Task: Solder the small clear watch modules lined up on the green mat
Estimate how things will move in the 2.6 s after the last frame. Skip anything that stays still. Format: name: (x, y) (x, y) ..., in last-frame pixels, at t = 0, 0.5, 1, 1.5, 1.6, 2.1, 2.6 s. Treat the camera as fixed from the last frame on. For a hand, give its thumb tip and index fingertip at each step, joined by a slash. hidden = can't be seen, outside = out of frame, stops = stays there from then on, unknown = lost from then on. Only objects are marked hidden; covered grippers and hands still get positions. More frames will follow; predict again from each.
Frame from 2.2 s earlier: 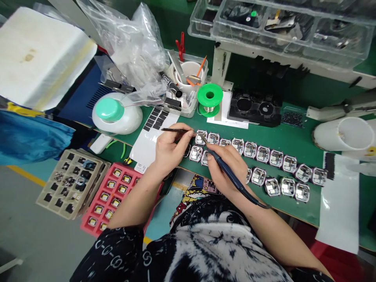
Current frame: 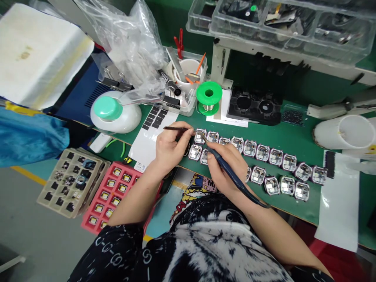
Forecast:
dark blue soldering iron: (227, 169) (229, 173) (213, 180) stops
thin black tweezers: (180, 129) (157, 135) (155, 149) (159, 149) (159, 150) stops
left hand: (192, 132)/(192, 129) (175, 136)/(174, 131) (171, 149)/(171, 144) (173, 148)/(173, 144) stops
right hand: (211, 155)/(209, 144) (215, 163)/(212, 152) (198, 170)/(193, 160) stops

